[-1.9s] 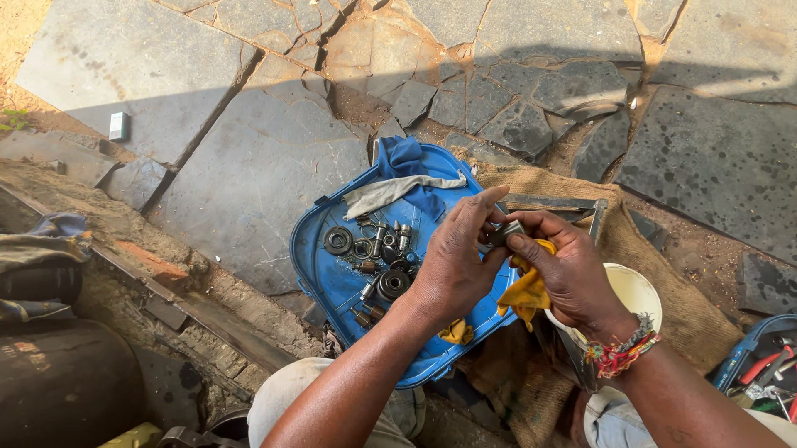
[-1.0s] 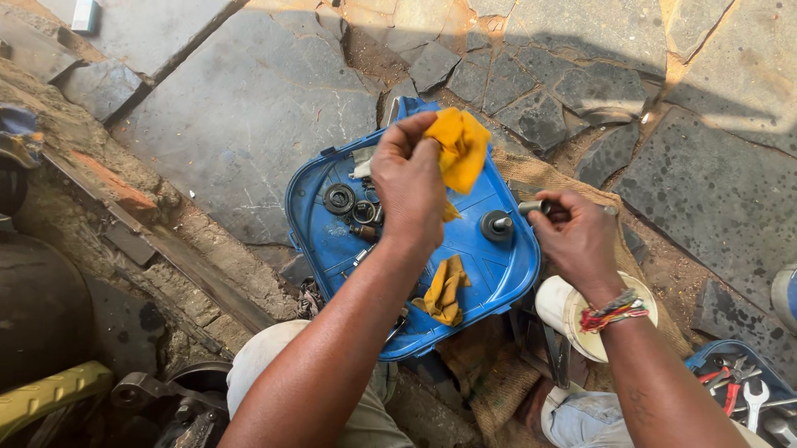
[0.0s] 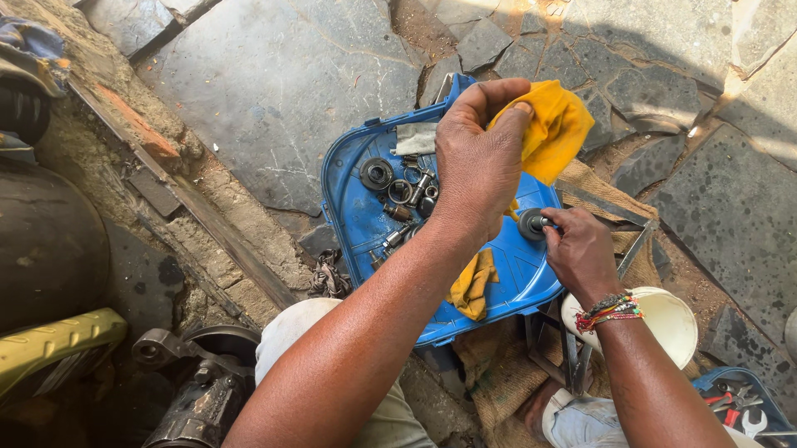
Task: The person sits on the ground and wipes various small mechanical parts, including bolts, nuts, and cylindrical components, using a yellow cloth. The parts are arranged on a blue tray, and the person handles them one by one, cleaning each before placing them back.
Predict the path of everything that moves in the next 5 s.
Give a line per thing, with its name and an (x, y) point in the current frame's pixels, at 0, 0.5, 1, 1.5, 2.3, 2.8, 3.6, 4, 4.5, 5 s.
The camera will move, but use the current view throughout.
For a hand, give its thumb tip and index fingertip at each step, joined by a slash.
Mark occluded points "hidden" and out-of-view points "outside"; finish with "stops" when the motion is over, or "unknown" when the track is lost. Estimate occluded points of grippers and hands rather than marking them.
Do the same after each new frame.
yellow wiping cloth: (550, 128) (557, 136) (564, 137) (565, 140) (566, 137) (522, 103) (445, 69) (460, 67) (628, 142) (663, 340)
short metal sleeve: (540, 223) (544, 224) (541, 227) (540, 228) (545, 228) (547, 227) (569, 222) (582, 219) stops
black rubber disc with centre hole: (376, 174) (376, 174) (376, 174) (376, 174) (376, 174) (376, 174) (378, 177) (378, 178) (597, 233) (651, 386)
left hand: (523, 109)/(525, 89) (533, 112)/(534, 95) (540, 111)/(539, 95) (541, 114)/(539, 94) (541, 109)/(540, 91) (495, 71)/(490, 53) (389, 29)/(408, 27) (390, 21)/(425, 43) (618, 145)/(607, 132) (646, 341)/(676, 309)
right hand: (544, 228)/(543, 212) (536, 230)/(544, 214) (523, 246)/(542, 220) (529, 243)/(544, 217) (543, 239)/(547, 215) (541, 238)/(550, 219) (475, 223)/(482, 203) (373, 184)/(378, 161) (635, 240)/(576, 204) (613, 366)/(646, 317)

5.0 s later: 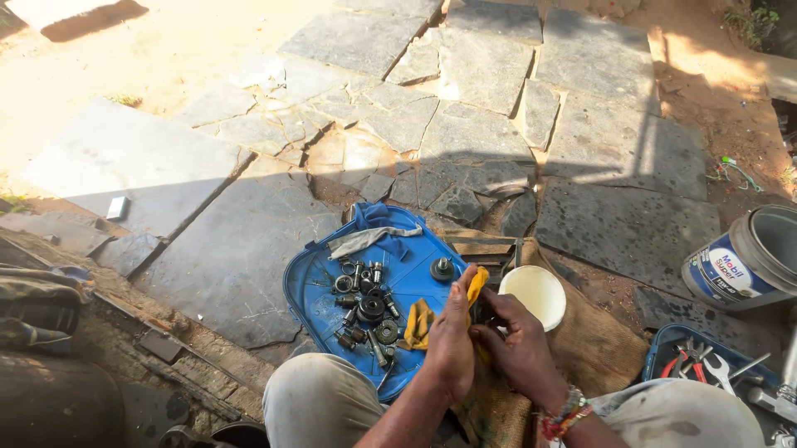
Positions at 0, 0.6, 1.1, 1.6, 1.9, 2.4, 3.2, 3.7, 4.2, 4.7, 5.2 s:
yellow wiping cloth: (476, 289) (493, 315) (517, 332) (489, 303) (496, 317) (521, 330) (494, 349) (513, 339) (520, 327) (521, 321) (503, 322)
black rubber disc with centre hole: (487, 319) (497, 345) (504, 340) (511, 335) (515, 333) (531, 308) (510, 355) (531, 345) (532, 332) (514, 342) (497, 346)
left hand: (460, 288)/(478, 272) (474, 300)/(492, 310) (508, 317)/(518, 297) (503, 306)/(514, 307) (502, 313)/(514, 312) (511, 333)/(514, 307) (499, 324)/(500, 334) (507, 333)/(513, 321) (519, 353)/(526, 338) (513, 327)/(516, 318) (487, 307)/(519, 323)
right hand: (479, 327)/(482, 290) (516, 346)/(501, 321) (528, 314)/(527, 291) (507, 328)/(508, 284) (521, 323)/(526, 293) (547, 312)/(537, 293) (520, 386)/(521, 327) (564, 368)/(541, 321) (549, 352)/(542, 307) (522, 362)/(521, 316) (495, 377)/(503, 317)

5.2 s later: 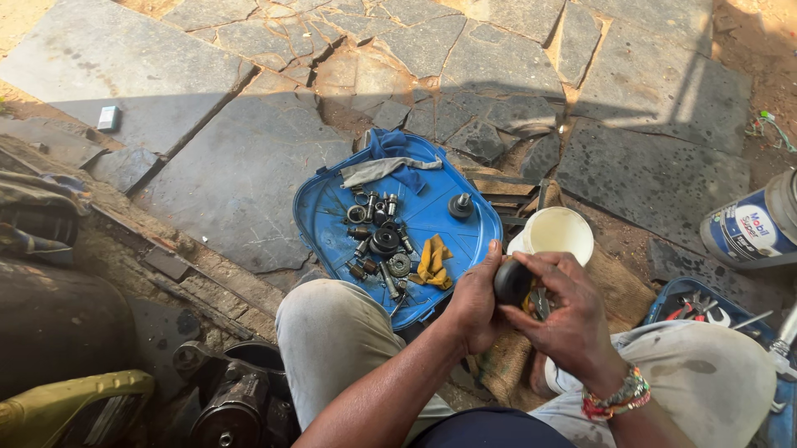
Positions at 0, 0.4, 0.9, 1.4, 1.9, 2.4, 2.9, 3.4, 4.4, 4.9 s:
yellow wiping cloth: (511, 262) (497, 264) (510, 284) (552, 307) (552, 307) (532, 339) (532, 344) (581, 335) (355, 137) (312, 138)
black rubber disc with centre hole: (512, 281) (539, 274) (526, 296) (573, 291) (568, 291) (557, 305) (552, 304) (590, 346) (531, 274) (457, 217)
left hand: (495, 248)/(526, 264) (475, 241)/(494, 257) (510, 261)/(519, 265) (546, 297)/(545, 283) (540, 321)/(556, 298) (541, 307)/(551, 323) (547, 321)/(554, 327) (560, 359)/(573, 359) (324, 107)/(358, 116) (283, 116)/(310, 118)
right hand: (501, 315)/(515, 256) (521, 299)/(543, 249) (511, 318)/(526, 267) (547, 310)/(556, 264) (572, 311)/(560, 274) (557, 337)/(560, 281) (578, 335)/(567, 291) (602, 336)/(573, 333) (541, 295)/(530, 255) (447, 232)/(473, 202)

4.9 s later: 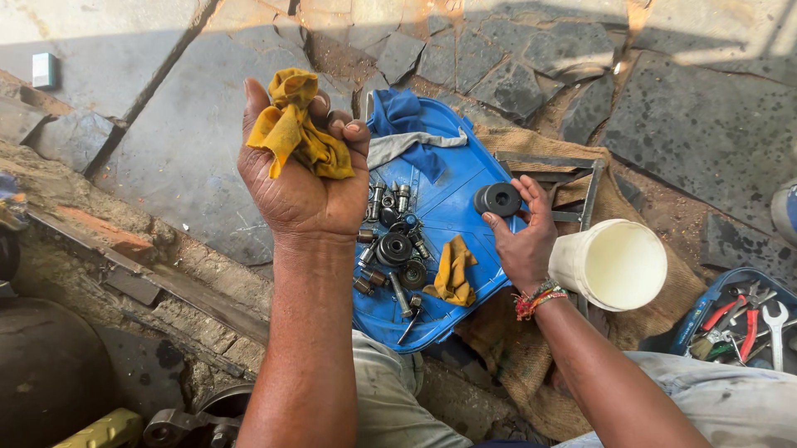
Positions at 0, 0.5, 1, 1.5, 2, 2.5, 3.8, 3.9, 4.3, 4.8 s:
yellow wiping cloth: (296, 127) (281, 134) (253, 139) (251, 137) (253, 138) (259, 136) (309, 124) (316, 123) (324, 122) (329, 122)
black rubber disc with centre hole: (502, 199) (498, 197) (498, 202) (496, 201) (491, 204) (492, 205) (494, 214) stops
left hand: (240, 90)/(289, 94) (223, 102)/(280, 100) (191, 112)/(248, 113) (189, 109)/(244, 102) (188, 108)/(246, 102) (192, 107)/(252, 102) (264, 95)/(280, 77) (273, 96)/(277, 78) (282, 96)/(291, 80) (283, 98)/(289, 80)
right hand: (486, 217)/(525, 178) (485, 219)/(523, 178) (483, 221)/(513, 183) (485, 226)/(517, 179) (483, 227)/(511, 184) (479, 225)/(502, 181) (434, 265)/(441, 251) (429, 266)/(437, 250) (396, 276)/(404, 241) (398, 274)/(402, 250)

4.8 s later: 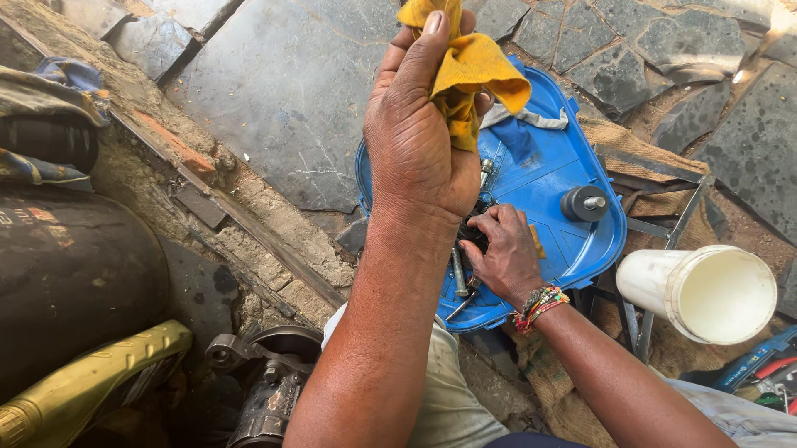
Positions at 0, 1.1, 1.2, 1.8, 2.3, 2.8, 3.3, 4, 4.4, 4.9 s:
yellow wiping cloth: (471, 72) (490, 66) (494, 59) (601, 195) (613, 177) (553, 173) (562, 173) (611, 183) (632, 182) (530, 110)
long hex-head bolt: (458, 271) (494, 270) (495, 255) (551, 232) (626, 200) (593, 219) (582, 222) (622, 219) (635, 179) (674, 201)
left hand: (430, 35)/(433, 14) (442, 28)/outside (460, 35)/outside (605, 174)/(604, 176) (570, 139)/(600, 149) (522, 116)/(551, 136) (536, 110)/(561, 127) (611, 155)/(610, 149) (638, 162)/(637, 148) (517, 86)/(521, 68)
right hand: (462, 247)/(472, 223) (478, 271)/(488, 272) (495, 260)/(498, 261) (604, 240)/(581, 216) (627, 236)/(647, 208) (593, 247)/(630, 221) (595, 248)/(596, 241) (599, 229)/(609, 216) (647, 222)/(626, 214) (712, 223)/(673, 266)

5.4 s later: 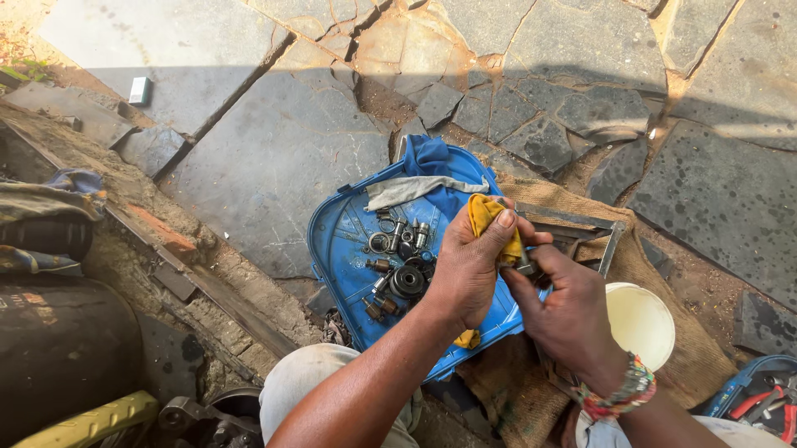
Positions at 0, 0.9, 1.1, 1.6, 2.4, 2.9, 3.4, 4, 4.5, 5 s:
yellow wiping cloth: (494, 227) (488, 220) (491, 223) (487, 223) (524, 259) (519, 234) (487, 209) (339, 158) (318, 155) (320, 154)
long hex-head bolt: (518, 255) (555, 245) (545, 254) (543, 256) (565, 274) (594, 271) (502, 236) (448, 207) (429, 204) (407, 200)
blue and grey rag: (425, 182) (425, 182) (425, 182) (425, 182) (425, 182) (425, 182) (425, 182) (425, 182) (427, 171) (447, 216)
left hand: (507, 215)/(512, 207) (505, 213)/(506, 203) (510, 213)/(510, 200) (504, 211)/(506, 200) (546, 254)/(536, 259) (533, 231)/(513, 190) (499, 202)/(495, 166) (327, 136)/(338, 140) (305, 135)/(317, 133) (307, 134)/(323, 135)
right hand: (514, 271)/(514, 270) (543, 255)/(515, 268) (527, 265)/(531, 257) (534, 260)/(520, 264) (546, 285)/(548, 248) (547, 259)/(540, 295) (520, 264)/(507, 272) (502, 223)/(517, 226) (460, 201)/(449, 173) (451, 266)/(450, 252)

